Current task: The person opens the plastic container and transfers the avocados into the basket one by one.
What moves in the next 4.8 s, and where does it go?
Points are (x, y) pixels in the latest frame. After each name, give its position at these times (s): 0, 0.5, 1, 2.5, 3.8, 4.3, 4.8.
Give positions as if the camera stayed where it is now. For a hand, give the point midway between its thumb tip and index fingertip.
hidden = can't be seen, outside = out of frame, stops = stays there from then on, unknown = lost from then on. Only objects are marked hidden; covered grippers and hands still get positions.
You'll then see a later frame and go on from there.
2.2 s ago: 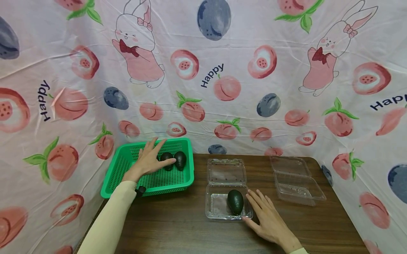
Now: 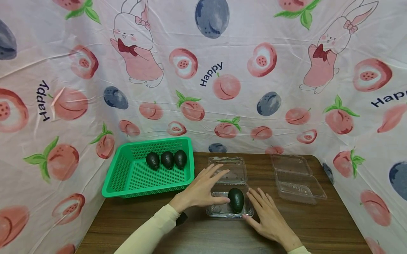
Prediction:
left hand: (222, 184) (230, 192) (233, 194) (236, 198) (234, 199) (233, 197) (231, 195)

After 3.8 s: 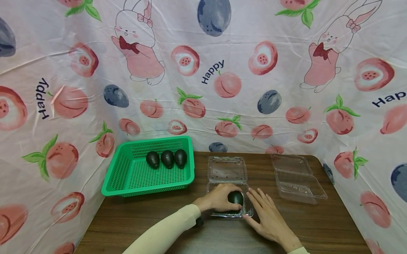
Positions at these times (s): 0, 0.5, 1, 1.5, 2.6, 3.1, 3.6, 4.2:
dark green avocado: (235, 200) (234, 199) (232, 197) (230, 194) (221, 182) (215, 175) (206, 168) (194, 161)
left hand: (234, 198) (233, 196) (232, 194) (229, 191) (220, 179) (212, 172) (203, 165) (191, 158)

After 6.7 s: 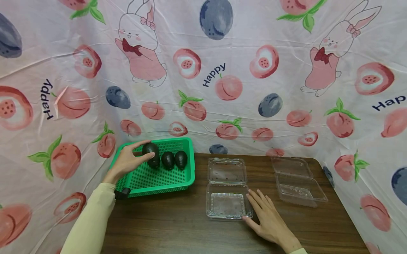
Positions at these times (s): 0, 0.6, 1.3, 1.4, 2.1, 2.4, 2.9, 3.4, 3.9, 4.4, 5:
dark green avocado: (151, 152) (145, 152) (140, 155) (139, 156) (138, 158) (139, 159) stops
left hand: (146, 147) (142, 147) (137, 151) (136, 152) (136, 154) stops

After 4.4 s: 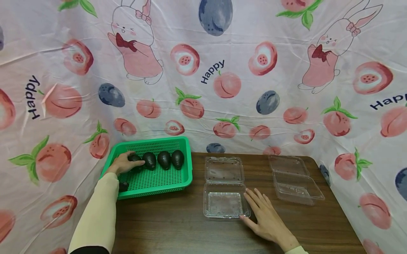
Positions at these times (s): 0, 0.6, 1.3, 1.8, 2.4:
left hand: (132, 156) (132, 152) (139, 142) (156, 147) (179, 164)

